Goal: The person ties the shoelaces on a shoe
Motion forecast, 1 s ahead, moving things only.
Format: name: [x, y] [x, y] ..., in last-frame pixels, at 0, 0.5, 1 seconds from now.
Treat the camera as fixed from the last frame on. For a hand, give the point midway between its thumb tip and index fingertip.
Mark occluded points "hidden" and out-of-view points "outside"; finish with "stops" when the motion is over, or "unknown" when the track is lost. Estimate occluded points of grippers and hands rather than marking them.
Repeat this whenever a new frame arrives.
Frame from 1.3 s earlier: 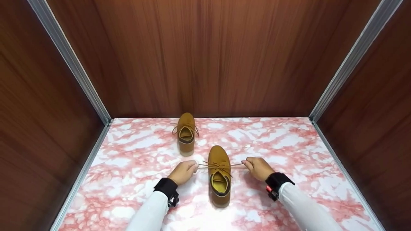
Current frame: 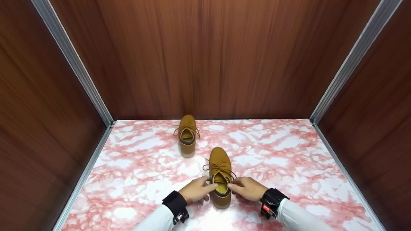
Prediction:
tan lace-up shoe: [220, 176] [220, 169] [217, 142]
left hand: [219, 180] [221, 174] [216, 152]
right hand: [231, 184] [230, 178] [227, 152]

